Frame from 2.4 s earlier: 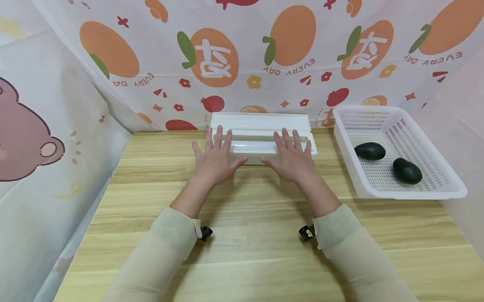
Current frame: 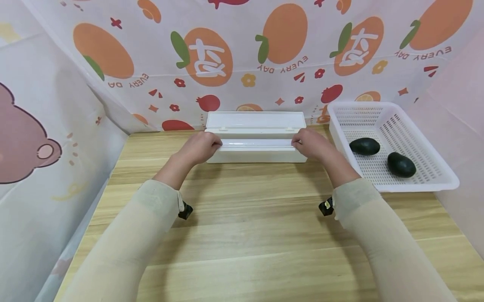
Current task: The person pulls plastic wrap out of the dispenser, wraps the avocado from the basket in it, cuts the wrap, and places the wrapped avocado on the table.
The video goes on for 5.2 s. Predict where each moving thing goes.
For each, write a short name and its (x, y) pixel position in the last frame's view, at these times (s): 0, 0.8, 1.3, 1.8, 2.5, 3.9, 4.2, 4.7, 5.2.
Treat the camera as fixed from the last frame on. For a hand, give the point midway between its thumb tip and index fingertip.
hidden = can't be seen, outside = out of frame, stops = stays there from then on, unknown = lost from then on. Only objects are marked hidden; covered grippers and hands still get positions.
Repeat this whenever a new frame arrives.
clear plastic wrap: (256, 145) (257, 141) (257, 139) (257, 138) (257, 136) (258, 134) stops
left hand: (207, 147) (207, 138) (206, 133) (206, 129) (203, 129) (201, 121) (201, 122) (201, 121) (199, 115)
right hand: (281, 145) (282, 139) (282, 132) (284, 128) (284, 129) (289, 121) (289, 120) (289, 120) (290, 116)

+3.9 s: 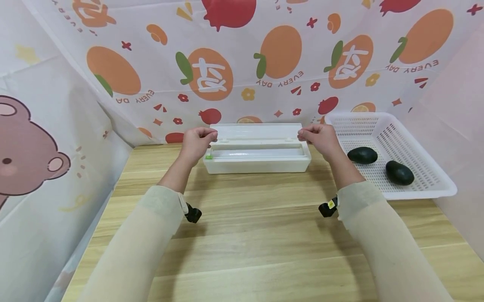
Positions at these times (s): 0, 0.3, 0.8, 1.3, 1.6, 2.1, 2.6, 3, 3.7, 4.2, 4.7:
clear plastic wrap: (258, 143) (258, 143) (258, 142) (258, 140) (258, 138) (258, 135) (258, 131) (258, 127) (258, 120) (258, 116) (259, 111)
left hand: (204, 133) (204, 133) (203, 133) (202, 126) (202, 121) (202, 114) (201, 107) (199, 102) (196, 91) (195, 82) (193, 73)
right hand: (288, 131) (287, 130) (287, 129) (288, 126) (289, 122) (290, 114) (292, 107) (292, 102) (294, 90) (297, 83) (300, 73)

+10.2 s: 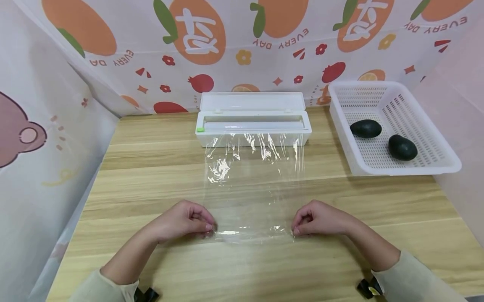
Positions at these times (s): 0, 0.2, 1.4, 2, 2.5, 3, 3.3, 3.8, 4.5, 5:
dark green avocado: (402, 148) (402, 148) (402, 148) (402, 148) (402, 148) (404, 148) (400, 147) (393, 145) (395, 142) (395, 138)
right hand: (282, 234) (282, 232) (285, 209) (355, 118) (386, 122) (387, 146) (383, 147) (379, 142) (375, 143) (377, 137)

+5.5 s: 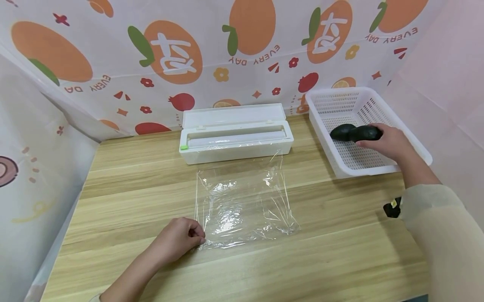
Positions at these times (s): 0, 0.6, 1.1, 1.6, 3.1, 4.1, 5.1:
dark green avocado: (366, 135) (362, 136) (353, 135) (321, 149) (248, 203) (241, 214) (241, 214)
right hand: (351, 135) (349, 134) (340, 134) (310, 149) (237, 204) (230, 216) (229, 216)

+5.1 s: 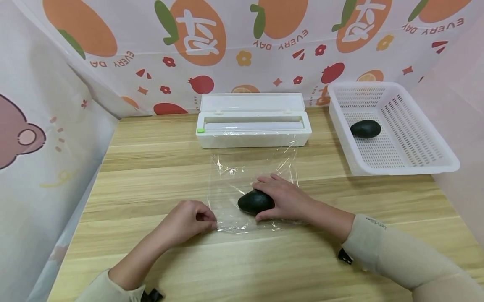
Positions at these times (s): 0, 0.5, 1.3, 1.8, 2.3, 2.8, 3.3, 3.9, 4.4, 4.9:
clear plastic wrap: (253, 185) (254, 185) (254, 185) (254, 182) (254, 178) (255, 177) (254, 175) (255, 174) (253, 171) (253, 170)
dark green avocado: (256, 202) (256, 203) (256, 203) (257, 203) (256, 200) (257, 201) (256, 197) (256, 194) stops
left hand: (202, 227) (204, 219) (221, 233) (226, 220) (233, 204) (236, 198) (245, 201) (243, 194) (244, 190) (242, 187)
right hand: (241, 204) (242, 204) (242, 204) (239, 202) (241, 199) (252, 207) (256, 209) (258, 193) (245, 195) (244, 194)

